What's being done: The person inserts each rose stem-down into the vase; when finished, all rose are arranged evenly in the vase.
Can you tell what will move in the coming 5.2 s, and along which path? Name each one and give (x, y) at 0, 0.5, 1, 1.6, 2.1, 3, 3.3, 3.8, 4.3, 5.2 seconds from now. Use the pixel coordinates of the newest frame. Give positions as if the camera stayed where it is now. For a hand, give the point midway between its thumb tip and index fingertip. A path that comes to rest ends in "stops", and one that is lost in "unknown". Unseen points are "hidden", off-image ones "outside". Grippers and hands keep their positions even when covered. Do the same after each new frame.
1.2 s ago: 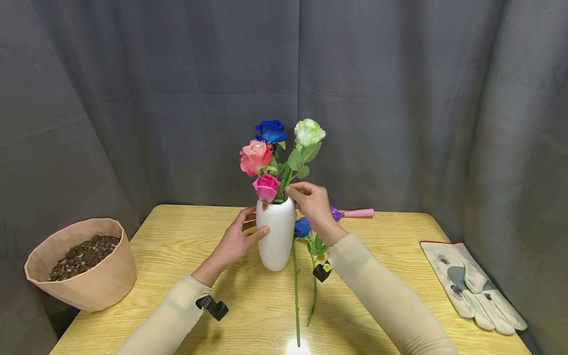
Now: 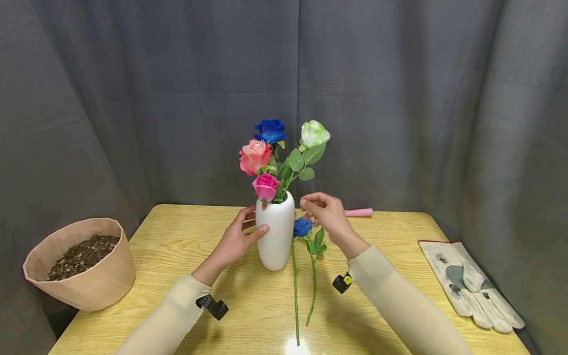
short light blue rose: (312, 259) (312, 259) (312, 259) (312, 259) (312, 259) (312, 259) (312, 259) (312, 259) (314, 259) (317, 248)
right hand: (302, 200) (307, 214) (313, 227) (316, 242) (316, 257) (314, 268) (313, 269) (314, 269) (316, 266) (317, 252)

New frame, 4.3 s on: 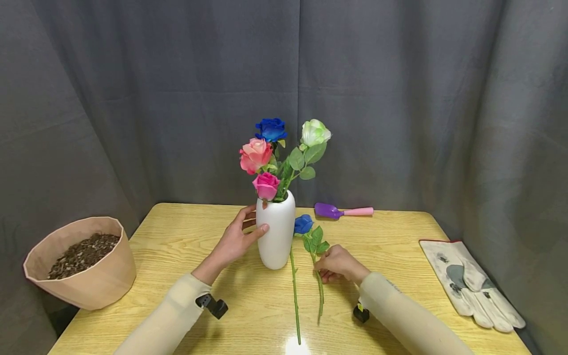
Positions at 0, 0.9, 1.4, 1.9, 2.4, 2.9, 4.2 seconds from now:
short light blue rose: (314, 258) (318, 248) (319, 237) (325, 220) (333, 202) (343, 187) (355, 166)
right hand: (316, 265) (317, 251) (320, 235) (323, 222) (327, 209) (333, 193) (337, 170)

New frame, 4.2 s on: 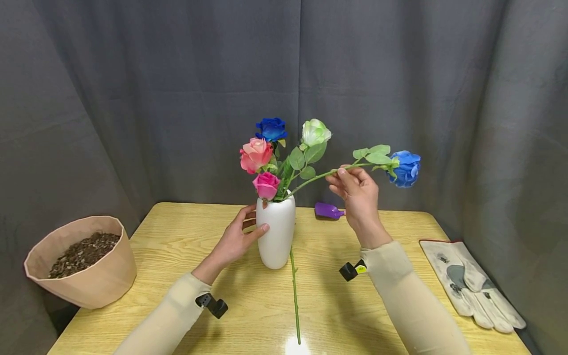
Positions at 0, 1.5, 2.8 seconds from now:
short light blue rose: (355, 166) (312, 173) (308, 174)
right hand: (337, 170) (298, 184) (294, 186)

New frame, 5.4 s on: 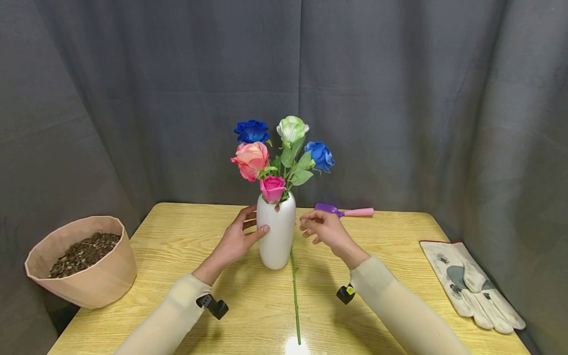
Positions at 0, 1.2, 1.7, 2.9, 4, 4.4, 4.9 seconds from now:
lavender-white rose: (293, 262) (293, 262) (293, 263) (297, 256) (307, 239) (314, 228) (327, 213)
right hand: (302, 219) (296, 255) (294, 261) (298, 255) (307, 238) (313, 228) (325, 214)

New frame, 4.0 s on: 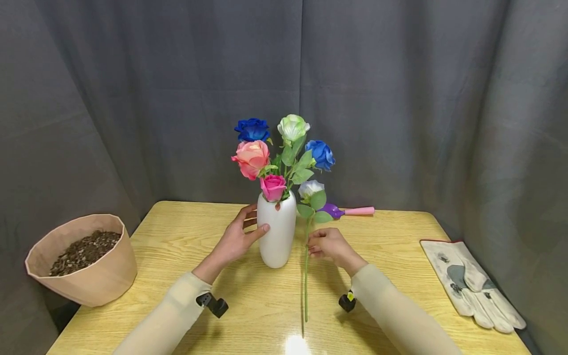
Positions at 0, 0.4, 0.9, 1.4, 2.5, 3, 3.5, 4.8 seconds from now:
lavender-white rose: (307, 238) (314, 227) (327, 212) (349, 191) (373, 170) (381, 165) (375, 162) (344, 164)
right hand: (308, 237) (313, 227) (325, 213) (339, 198) (360, 172) (364, 166) (358, 166) (327, 172)

